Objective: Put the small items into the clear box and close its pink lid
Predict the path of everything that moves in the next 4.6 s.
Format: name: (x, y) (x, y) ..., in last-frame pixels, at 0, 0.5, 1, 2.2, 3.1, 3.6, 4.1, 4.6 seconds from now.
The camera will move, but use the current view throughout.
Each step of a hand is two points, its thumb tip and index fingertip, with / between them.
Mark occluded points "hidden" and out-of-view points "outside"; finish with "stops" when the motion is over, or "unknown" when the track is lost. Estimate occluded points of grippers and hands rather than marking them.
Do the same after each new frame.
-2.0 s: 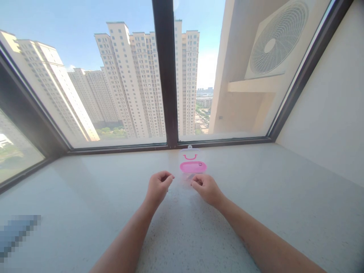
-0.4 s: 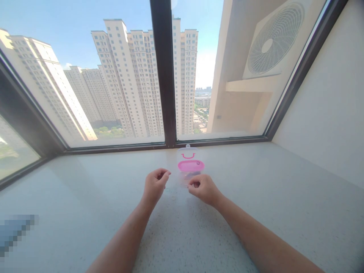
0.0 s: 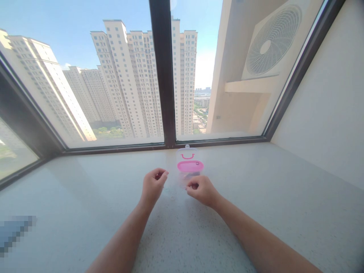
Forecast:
right hand: (188, 189)/(189, 194) (189, 187)/(190, 193) (190, 188)/(191, 194) (190, 186)/(192, 191) (193, 186)/(196, 190) (191, 184)/(193, 188) stops

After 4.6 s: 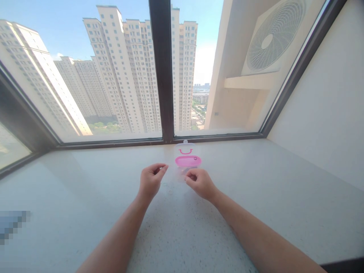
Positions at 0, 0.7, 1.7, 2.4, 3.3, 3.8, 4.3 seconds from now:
thin white thread: (168, 167) (169, 168) (168, 170) (169, 169) (170, 172) (172, 172) (172, 173)
left hand: (168, 167)/(168, 169) (169, 169)/(169, 170) (169, 170)/(168, 173) (169, 169)/(168, 172) (171, 171)/(170, 175) stops
right hand: (188, 179)/(189, 184) (187, 178)/(188, 183) (186, 176)/(187, 181) (183, 178)/(185, 184) (183, 177)/(182, 182) (181, 181)/(180, 185) (183, 179)/(183, 183)

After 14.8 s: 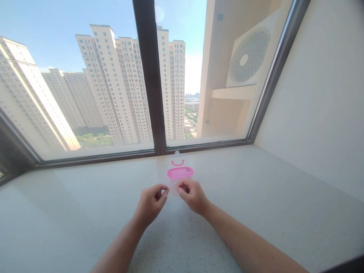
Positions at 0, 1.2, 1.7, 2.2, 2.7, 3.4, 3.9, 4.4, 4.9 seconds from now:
right hand: (179, 191)/(180, 193) (179, 190)/(179, 193) (178, 191)/(179, 194) (178, 192)/(178, 196) (177, 191)/(177, 196) (176, 194)/(175, 196) (176, 195)/(169, 195) (176, 192)/(174, 194) (176, 193)/(173, 195)

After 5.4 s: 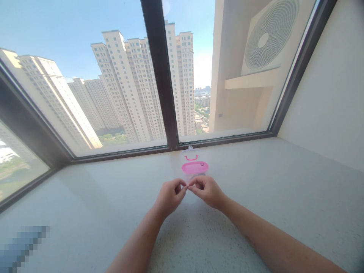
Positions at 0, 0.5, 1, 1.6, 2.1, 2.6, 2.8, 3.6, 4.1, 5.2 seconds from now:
small thin needle: (188, 187) (188, 186) (200, 167) (203, 166) (206, 164) (203, 164) (202, 165) hidden hidden hidden
thin white thread: (186, 188) (186, 190) (177, 184) (180, 186) (180, 185) (181, 185) (181, 186) (171, 182) (168, 191) hidden
left hand: (186, 188)/(187, 191) (187, 191)/(188, 194) (177, 185)/(178, 185) (179, 186)/(180, 187) (180, 185)/(180, 186) (181, 186)/(181, 187) (180, 186)/(181, 187) (170, 181)/(171, 183) (165, 189)/(167, 185) (168, 188)/(171, 192)
right hand: (189, 188)/(190, 189) (188, 187)/(191, 189) (201, 170)/(201, 172) (205, 168)/(205, 171) (209, 166)/(204, 170) (206, 165)/(204, 172) (206, 165)/(203, 172) (206, 162)/(204, 168) (179, 203)/(175, 192) (176, 197)/(174, 193)

